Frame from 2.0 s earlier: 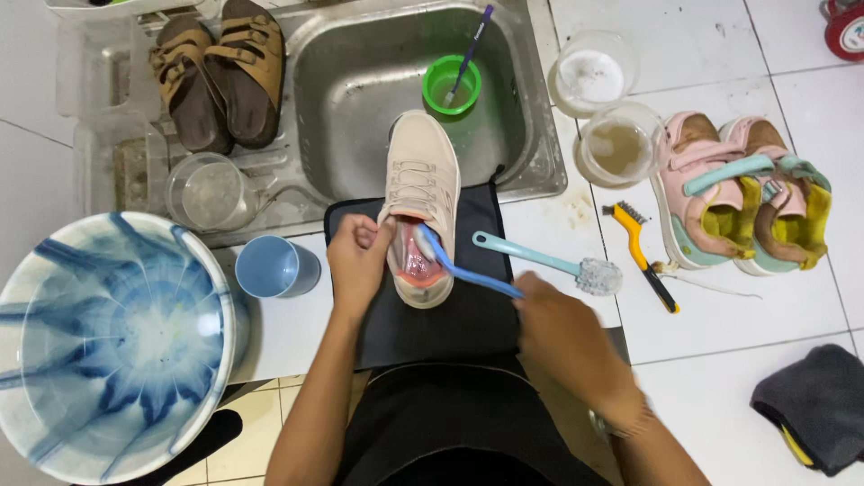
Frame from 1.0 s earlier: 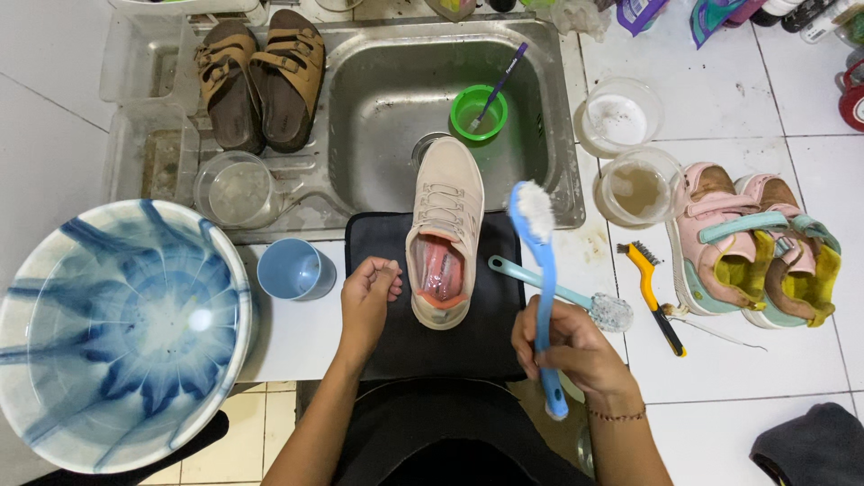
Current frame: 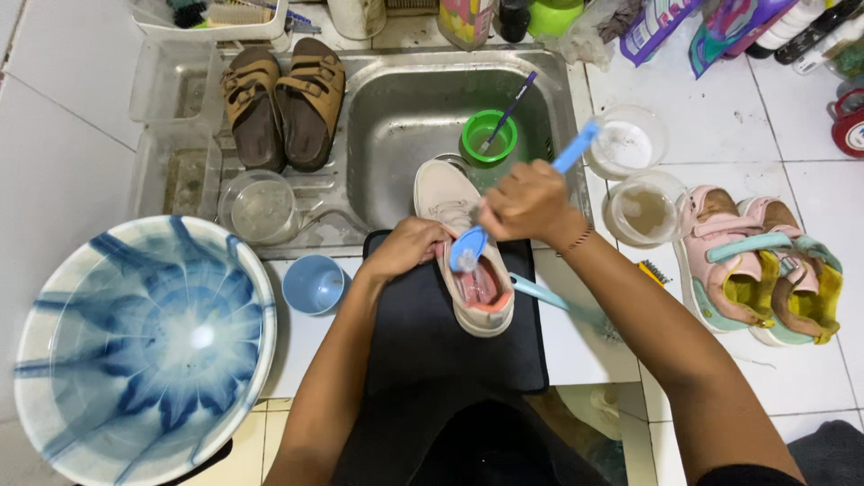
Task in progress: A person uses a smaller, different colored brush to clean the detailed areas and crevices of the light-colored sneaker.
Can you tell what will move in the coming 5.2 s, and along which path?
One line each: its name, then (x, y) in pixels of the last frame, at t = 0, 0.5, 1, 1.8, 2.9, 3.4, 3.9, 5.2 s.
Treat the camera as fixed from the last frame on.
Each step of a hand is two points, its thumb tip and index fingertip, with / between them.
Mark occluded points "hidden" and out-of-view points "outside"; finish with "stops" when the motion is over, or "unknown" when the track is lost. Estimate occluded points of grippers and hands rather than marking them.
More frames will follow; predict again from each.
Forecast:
beige sneaker: (462, 246) (462, 246) (462, 251) (446, 274) (445, 261) (473, 292) (459, 292) (442, 308)
blue long-handled brush: (524, 197) (568, 168) (471, 217) (501, 271) (597, 323) (578, 308) (486, 318) (455, 272)
left hand: (450, 228)/(442, 253) (437, 255)/(426, 250) (428, 333)/(418, 305) (391, 291)/(402, 288) (431, 215)/(436, 223) (455, 272)/(448, 285) (432, 301)/(436, 296) (416, 300)/(417, 318)
right hand: (485, 200)/(504, 207) (521, 161)/(532, 173) (440, 240)/(459, 243) (465, 252)/(479, 270) (547, 301)/(558, 283) (563, 303)/(570, 292) (449, 297)/(444, 269) (432, 311)/(448, 285)

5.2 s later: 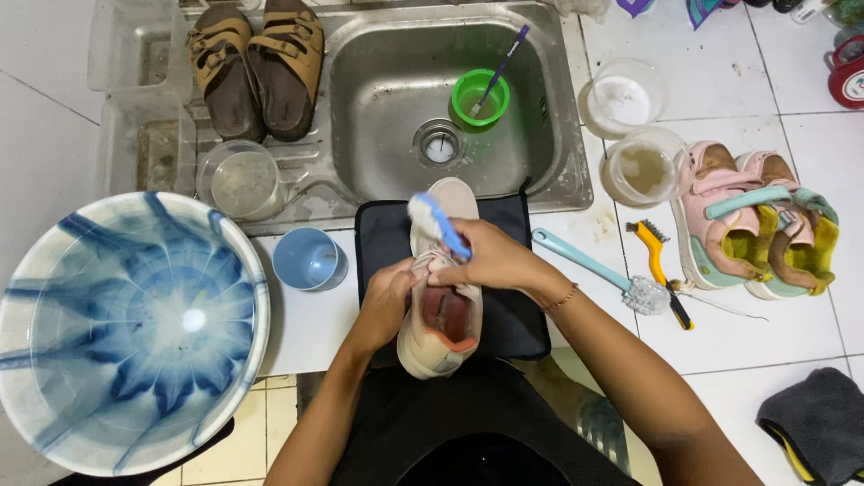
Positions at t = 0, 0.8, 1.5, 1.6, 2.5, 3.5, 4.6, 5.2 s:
blue long-handled brush: (455, 240) (483, 204) (455, 169) (466, 167) (445, 198) (538, 127) (515, 122) (458, 212)
left hand: (416, 271)/(418, 290) (412, 290)/(409, 265) (411, 292)/(416, 299) (408, 286)/(417, 287) (410, 288)/(428, 273) (425, 251)/(414, 261) (425, 243)/(424, 252) (439, 255)/(427, 235)
right hand: (433, 282)/(448, 254) (426, 218)/(449, 221) (406, 210)/(434, 204) (415, 200)/(443, 200) (410, 242)/(436, 236) (502, 139)/(520, 148) (474, 128)/(492, 130) (435, 234)/(445, 219)

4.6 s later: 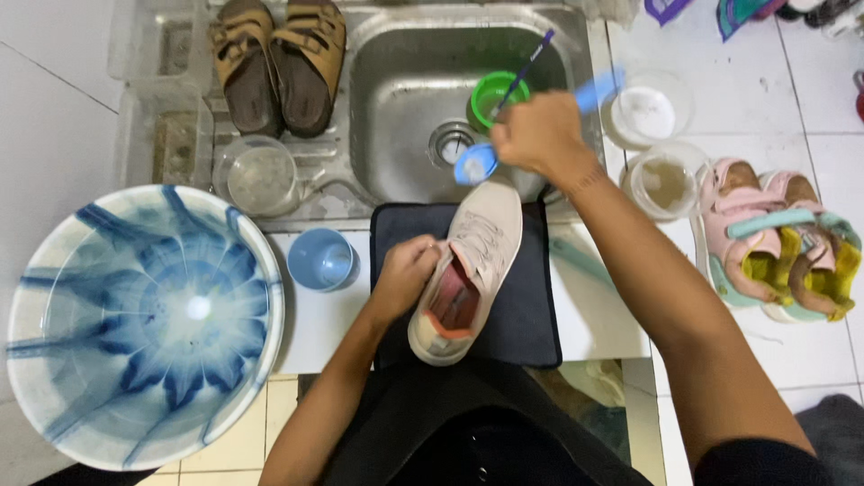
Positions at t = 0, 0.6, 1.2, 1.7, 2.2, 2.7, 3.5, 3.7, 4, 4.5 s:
beige sneaker: (467, 271) (465, 269) (464, 268) (464, 268) (469, 270) (466, 264) (468, 260) (468, 264) (474, 263) (476, 254)
blue long-handled brush: (539, 127) (478, 218) (479, 214) (524, 196) (487, 182) (459, 191) (440, 206) (459, 171) (549, 109) (596, 267)
left hand: (441, 247)/(439, 255) (455, 259)/(443, 238) (441, 263)/(441, 257) (431, 248)/(434, 258) (435, 291)/(443, 286) (431, 297)/(451, 269) (429, 305)/(450, 281) (427, 303)/(447, 267) (437, 295)/(448, 240) (488, 249)/(484, 247)
right hand: (496, 132)/(514, 134) (454, 240)/(465, 224) (463, 241)/(479, 235) (460, 200)/(490, 223) (431, 213)/(467, 221) (409, 230)/(449, 234) (403, 237)/(446, 234) (414, 213)/(450, 221) (506, 121)/(522, 148) (605, 253)/(578, 287)

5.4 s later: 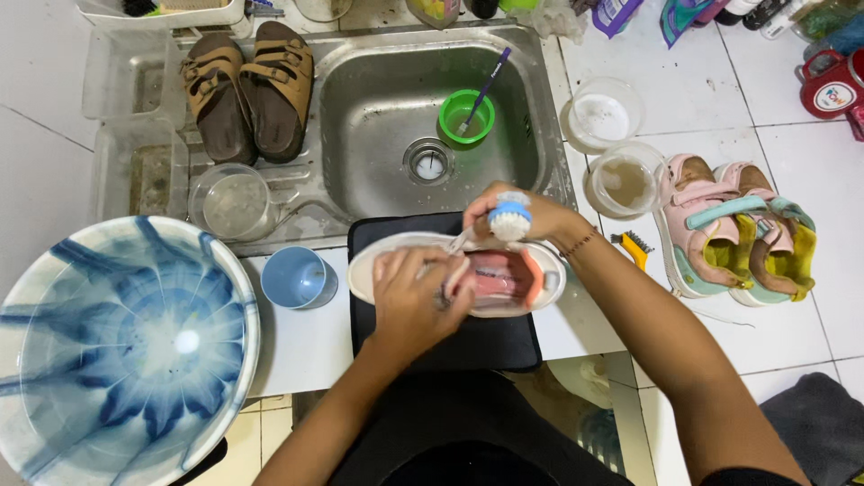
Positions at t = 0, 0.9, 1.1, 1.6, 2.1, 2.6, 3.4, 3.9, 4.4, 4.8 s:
beige sneaker: (456, 275) (461, 273) (455, 285) (452, 283) (455, 282) (455, 286) (439, 270) (439, 277) (456, 270) (463, 269)
blue long-handled brush: (509, 220) (511, 220) (508, 187) (515, 202) (516, 215) (594, 147) (664, 115) (506, 329) (491, 331) (500, 297)
left hand: (457, 271)/(459, 263) (459, 255)/(451, 252) (457, 262)/(455, 264) (466, 294)/(461, 260) (477, 297)/(459, 269) (474, 292)/(473, 258) (435, 237)/(422, 247) (426, 234)/(428, 250) (430, 243)/(435, 263) (443, 246)/(440, 259)
right hand: (474, 243)/(478, 243) (468, 236)/(472, 240) (471, 202)/(493, 206) (470, 202)/(498, 210) (485, 208)/(511, 223) (576, 126)/(589, 157) (628, 105)/(630, 113) (468, 297)/(475, 264) (453, 284)/(453, 251) (451, 272)/(456, 274)

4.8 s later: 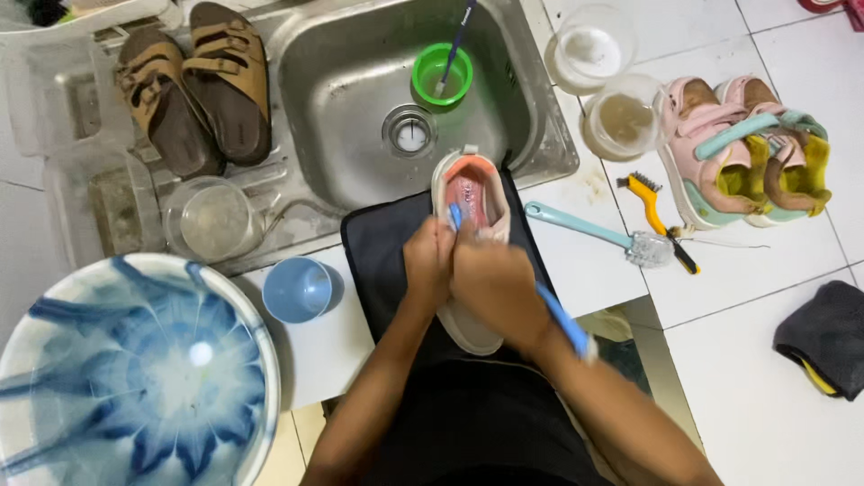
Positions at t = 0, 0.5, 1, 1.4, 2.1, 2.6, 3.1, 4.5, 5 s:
beige sneaker: (471, 248) (472, 252) (467, 255) (467, 257) (472, 261) (475, 268) (471, 264) (475, 262) (476, 258)
blue long-handled brush: (520, 277) (529, 285) (532, 283) (553, 319) (550, 234) (515, 140) (468, 132) (454, 64) (579, 224)
left hand: (447, 229)/(445, 242) (448, 224)/(448, 243) (445, 226)/(441, 242) (434, 224)/(434, 249) (458, 251)/(447, 259) (456, 251)/(448, 252) (457, 254)/(454, 256) (454, 251)/(461, 267) (467, 233)/(467, 225)
right hand: (464, 259)/(469, 260) (466, 264)/(470, 244) (466, 268)/(471, 233) (498, 318)/(474, 254) (514, 225)/(516, 199) (457, 192)/(475, 187) (430, 191)/(464, 182) (438, 131)/(462, 135) (513, 231)/(501, 201)

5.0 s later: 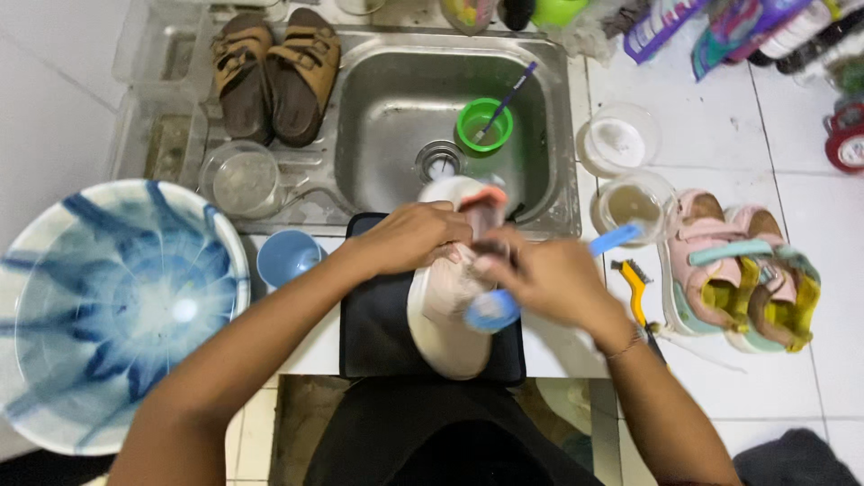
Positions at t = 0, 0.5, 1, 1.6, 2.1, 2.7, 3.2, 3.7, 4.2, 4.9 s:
beige sneaker: (455, 277) (465, 284) (470, 289) (472, 287) (464, 245) (476, 245) (474, 255) (473, 254) (468, 255) (431, 253)
blue long-handled brush: (553, 274) (514, 259) (536, 222) (514, 232) (563, 233) (474, 307) (465, 318) (537, 340) (487, 258) (522, 363)
left hand: (455, 253)/(456, 246) (455, 270)/(454, 265) (451, 275)/(456, 273) (444, 274)/(455, 271) (444, 253)/(435, 251) (457, 269)/(452, 284) (453, 268)/(447, 294) (453, 275)/(453, 261) (364, 248)/(371, 264) (397, 253)/(418, 258)
right hand: (493, 261)/(493, 234) (488, 246)/(480, 241) (487, 220)/(504, 234) (482, 221)/(499, 233) (546, 234)/(543, 226) (464, 303)/(476, 268) (461, 309)/(473, 278) (515, 336)/(515, 346) (465, 267)/(473, 281) (502, 347)/(488, 328)

